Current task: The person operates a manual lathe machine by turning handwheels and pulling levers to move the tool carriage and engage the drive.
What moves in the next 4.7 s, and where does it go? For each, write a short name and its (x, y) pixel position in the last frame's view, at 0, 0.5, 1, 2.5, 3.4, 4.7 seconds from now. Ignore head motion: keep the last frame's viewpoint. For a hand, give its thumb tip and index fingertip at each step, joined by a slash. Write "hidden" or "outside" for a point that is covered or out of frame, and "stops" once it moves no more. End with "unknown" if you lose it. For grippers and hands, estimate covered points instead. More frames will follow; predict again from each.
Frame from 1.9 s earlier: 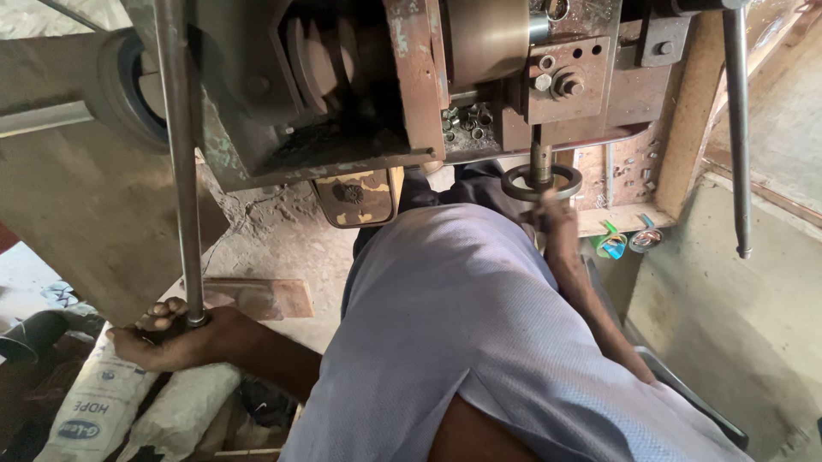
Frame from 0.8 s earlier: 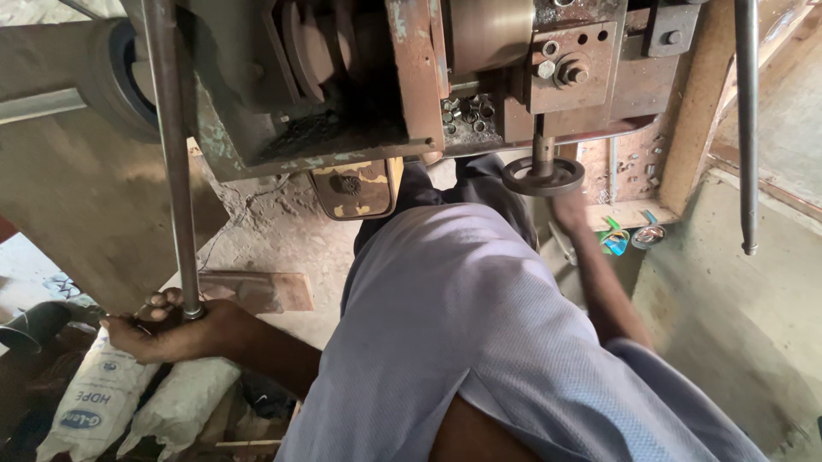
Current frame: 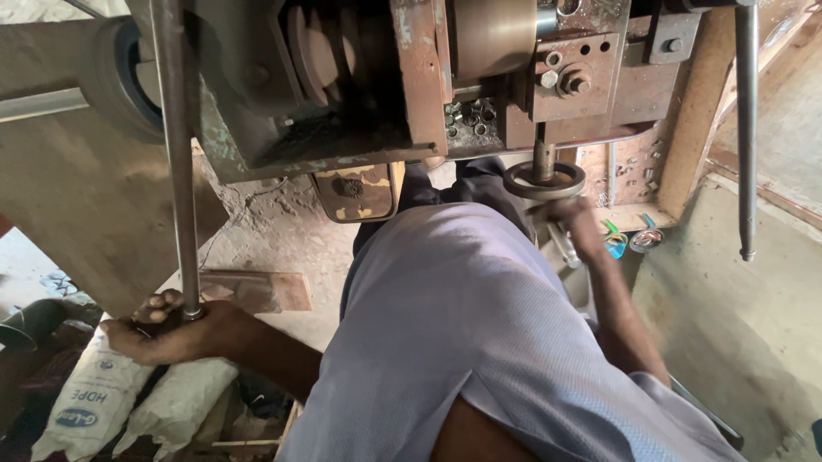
left hand: (168, 295)/(110, 331) (149, 299)/(104, 333) (154, 302)/(103, 335) (163, 303)/(105, 338) (144, 311)/(100, 331) (135, 330)/(103, 321)
right hand: (550, 205)/(542, 196) (583, 174)/(553, 187) (611, 168)/(584, 177) (537, 182)/(532, 167) (609, 162)/(574, 179) (550, 195)/(540, 191)

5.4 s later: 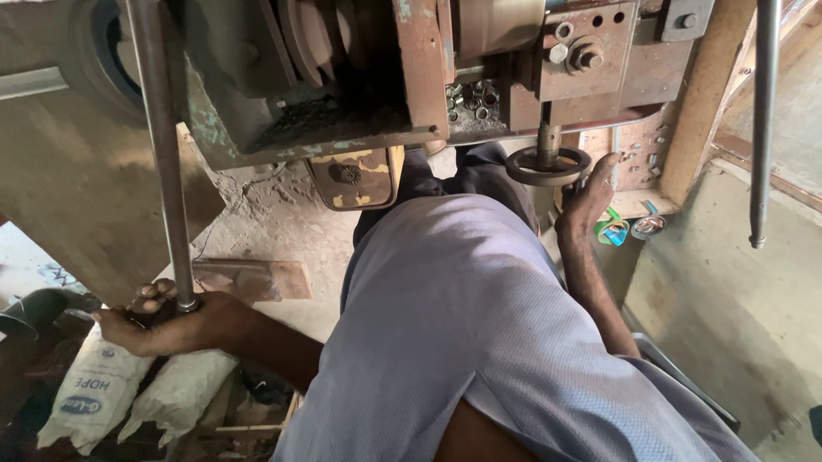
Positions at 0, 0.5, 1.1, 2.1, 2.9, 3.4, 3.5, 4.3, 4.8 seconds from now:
left hand: (163, 282)/(107, 321) (156, 290)/(107, 325) (162, 287)/(114, 318) (154, 290)/(108, 323) (155, 288)/(111, 315) (156, 295)/(114, 321) (154, 297)/(109, 317) (156, 285)/(105, 325) (155, 287)/(103, 324)
right hand: (617, 158)/(578, 164) (567, 166)/(546, 185) (510, 183)/(513, 174) (581, 163)/(552, 178) (542, 182)/(543, 172) (511, 196)/(504, 187) (507, 179)/(506, 176) (511, 191)/(509, 181) (616, 162)/(581, 164)

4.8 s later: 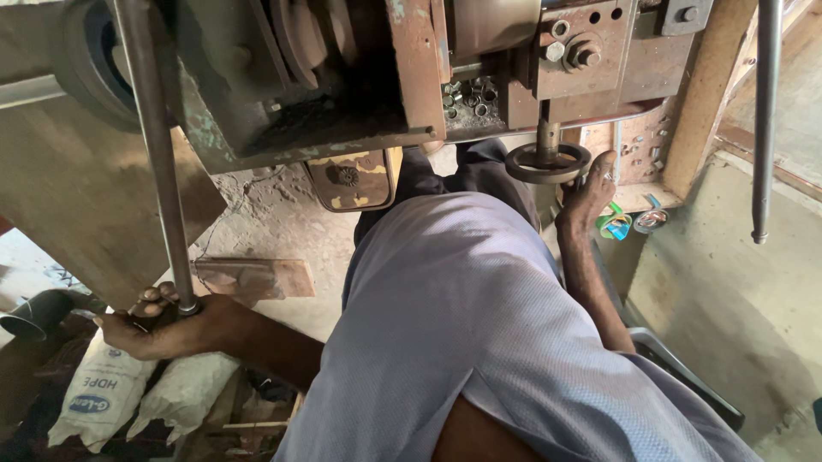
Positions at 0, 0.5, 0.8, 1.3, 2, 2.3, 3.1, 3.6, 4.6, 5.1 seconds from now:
left hand: (156, 289)/(104, 327) (154, 294)/(111, 322) (160, 291)/(109, 322) (178, 284)/(121, 315) (147, 295)/(100, 318) (151, 288)/(105, 315) (154, 289)/(108, 323) (170, 292)/(129, 323) (133, 312)/(97, 312) (144, 306)/(101, 321)
right hand: (618, 157)/(583, 159) (531, 175)/(527, 193) (577, 168)/(567, 169) (522, 167)/(511, 165) (562, 163)/(538, 173) (622, 156)/(586, 157) (568, 162)/(563, 160) (528, 171)/(518, 163) (619, 157)/(586, 151) (527, 183)/(529, 176)

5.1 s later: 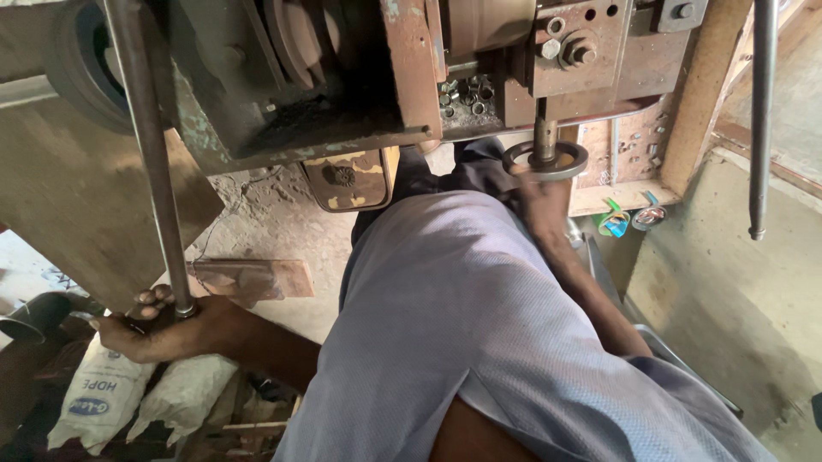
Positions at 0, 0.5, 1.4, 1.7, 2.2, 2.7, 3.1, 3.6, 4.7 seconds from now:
left hand: (134, 305)/(90, 320) (140, 295)/(95, 323) (163, 272)/(101, 327) (149, 282)/(97, 325) (155, 284)/(105, 324) (147, 292)/(101, 323) (158, 291)/(116, 318) (154, 283)/(98, 332) (148, 294)/(103, 328)
right hand: (523, 176)/(525, 170) (507, 184)/(506, 175) (533, 172)/(524, 175) (610, 153)/(578, 150) (603, 155)/(568, 170) (558, 191)/(547, 187) (532, 170)/(518, 166) (512, 174)/(510, 162) (517, 161)/(519, 159)

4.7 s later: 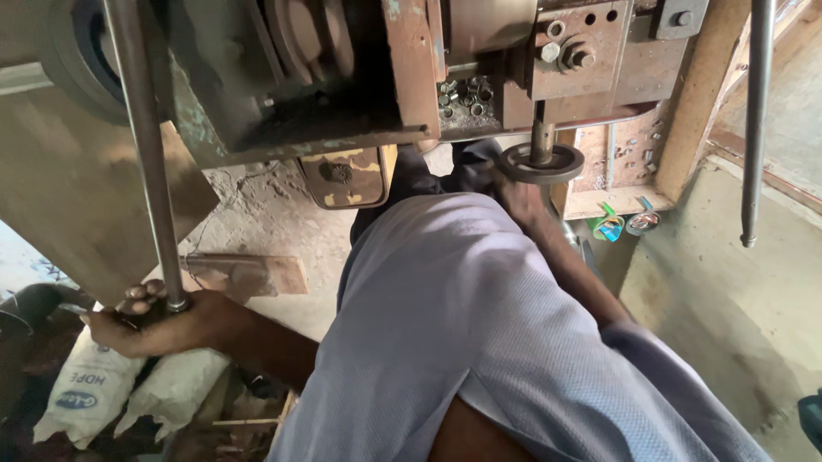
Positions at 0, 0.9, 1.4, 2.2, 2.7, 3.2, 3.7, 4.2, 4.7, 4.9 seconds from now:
right hand: (518, 165)/(520, 164) (546, 190)/(536, 181) (587, 163)/(556, 161) (539, 167)/(524, 176) (494, 184)/(493, 174) (532, 196)/(525, 184) (584, 165)/(551, 161) (614, 155)/(579, 165) (505, 170)/(503, 169) (567, 182)/(556, 183)

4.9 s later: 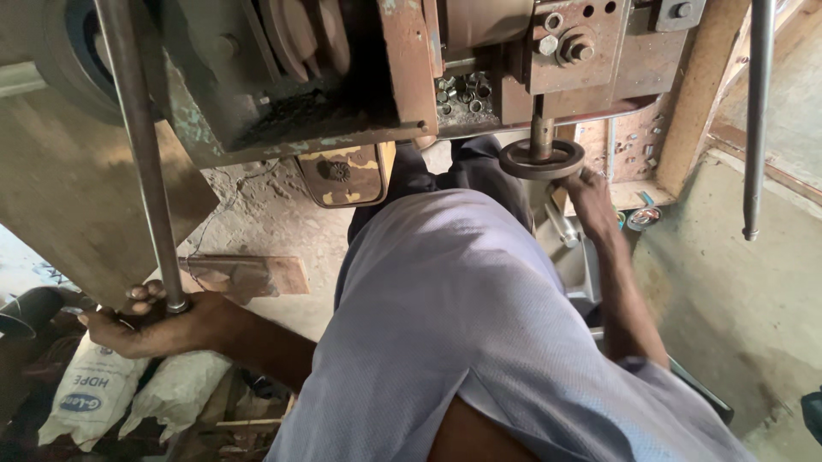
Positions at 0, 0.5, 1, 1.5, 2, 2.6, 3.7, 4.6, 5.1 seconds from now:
left hand: (139, 289)/(91, 321) (125, 291)/(78, 316) (95, 340)/(90, 302) (90, 332)/(98, 302) (140, 282)/(94, 318) (160, 284)/(119, 295) (151, 271)/(89, 321) (137, 282)/(90, 312) (127, 289)/(77, 321)
right hand: (566, 178)/(555, 178) (502, 167)/(503, 163) (508, 181)/(507, 169) (611, 153)/(580, 150) (499, 162)/(499, 168) (544, 159)/(527, 155) (611, 152)/(574, 149) (557, 190)/(540, 189) (504, 172)/(506, 168)

